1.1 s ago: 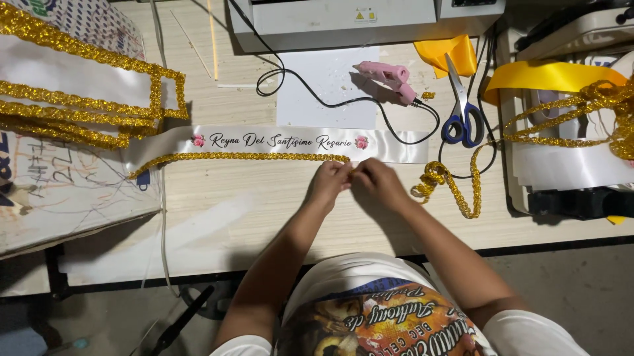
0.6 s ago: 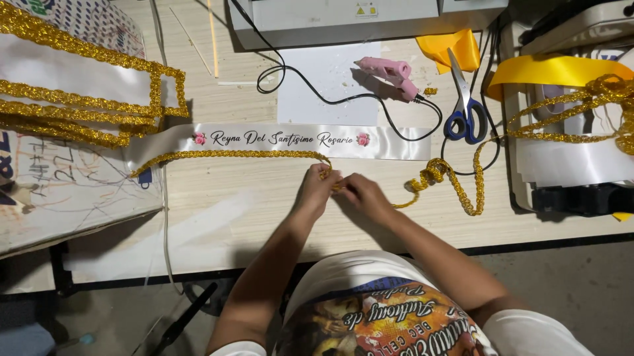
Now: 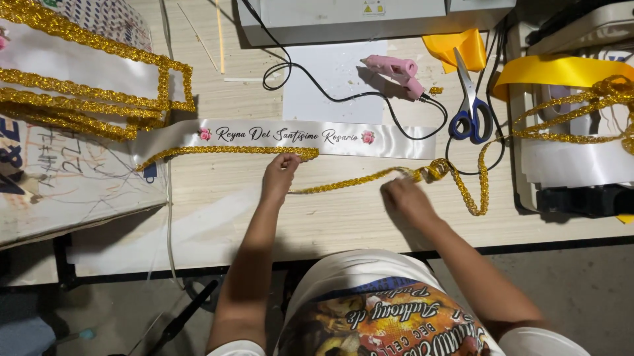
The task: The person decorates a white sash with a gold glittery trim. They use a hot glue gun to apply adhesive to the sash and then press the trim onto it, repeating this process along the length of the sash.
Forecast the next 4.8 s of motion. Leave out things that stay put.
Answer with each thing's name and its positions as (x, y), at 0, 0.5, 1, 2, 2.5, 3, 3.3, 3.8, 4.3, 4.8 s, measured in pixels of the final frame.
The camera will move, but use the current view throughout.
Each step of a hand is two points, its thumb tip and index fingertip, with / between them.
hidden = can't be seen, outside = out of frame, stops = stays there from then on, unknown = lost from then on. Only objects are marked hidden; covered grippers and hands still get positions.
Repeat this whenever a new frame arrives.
gold glittery trim strand: (337, 185) (332, 170) (335, 200) (338, 195) (346, 189) (337, 211) (342, 192) (357, 171) (341, 196) (360, 161)
pink hot glue gun: (396, 71) (396, 71) (396, 71) (396, 71) (396, 71) (396, 71) (389, 71) (400, 58) (422, 52) (478, 51)
left hand: (298, 161)/(299, 160) (294, 162)/(288, 159) (317, 201)/(328, 195) (330, 192)/(331, 185) (330, 189)/(333, 185) (319, 202)/(320, 191) (320, 200)/(318, 186) (352, 205)/(348, 193) (322, 221)/(322, 210) (369, 208)/(374, 185)
right hand: (382, 198)/(384, 190) (392, 186)/(394, 189) (309, 242)/(306, 232) (348, 184)/(341, 180) (367, 180)/(365, 177) (421, 108)/(419, 100) (392, 93)/(405, 74) (404, 75)/(414, 67) (419, 69)/(428, 59) (460, 73)/(482, 57)

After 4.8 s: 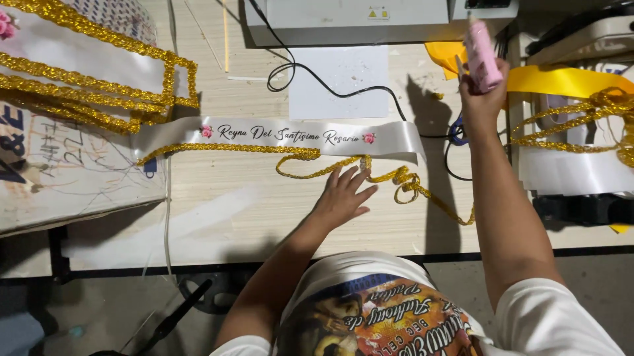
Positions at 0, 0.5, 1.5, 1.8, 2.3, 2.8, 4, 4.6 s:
gold glittery trim strand: (361, 161) (344, 213) (347, 162) (347, 165) (340, 168) (339, 161) (343, 172) (343, 171)
pink hot glue gun: (481, 57) (546, 35) (469, 41) (381, 115) (362, 135) (380, 126) (355, 126) (338, 130)
left hand: (368, 208)/(374, 186) (333, 237)/(328, 233) (324, 159)/(324, 148) (324, 179)/(329, 166) (316, 161)/(312, 157) (317, 156)/(313, 151) (324, 170)/(311, 148) (322, 171)/(310, 148)
right hand: (463, 78)/(486, 63) (512, 54)/(556, 39) (445, 60)/(467, 36) (374, 136)/(375, 110) (366, 151)/(363, 137) (387, 134)/(385, 128) (358, 133)/(359, 130) (340, 138)/(346, 135)

